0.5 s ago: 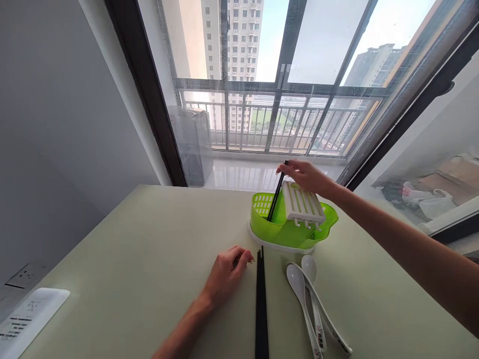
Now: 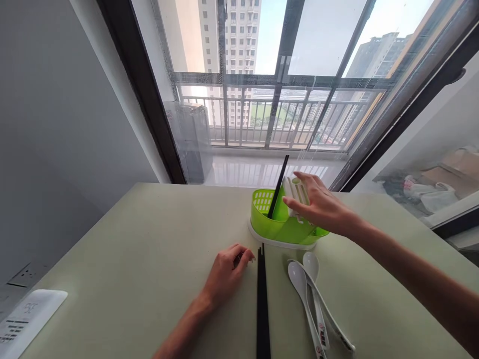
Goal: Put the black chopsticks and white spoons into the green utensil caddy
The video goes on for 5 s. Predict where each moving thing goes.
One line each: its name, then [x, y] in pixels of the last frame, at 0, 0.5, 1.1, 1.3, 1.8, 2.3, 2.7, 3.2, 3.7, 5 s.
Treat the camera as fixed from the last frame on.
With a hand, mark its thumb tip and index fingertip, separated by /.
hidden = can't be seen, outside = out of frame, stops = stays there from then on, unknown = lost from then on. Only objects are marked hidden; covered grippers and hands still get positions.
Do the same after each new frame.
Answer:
pair of black chopsticks: [265, 302] [265, 302] [265, 302] [267, 301] [270, 298] [272, 300] [273, 306] [273, 310] [279, 320] [281, 311]
right hand: [283, 198]/[294, 174] [297, 204]/[303, 179] [267, 326]/[267, 315] unknown

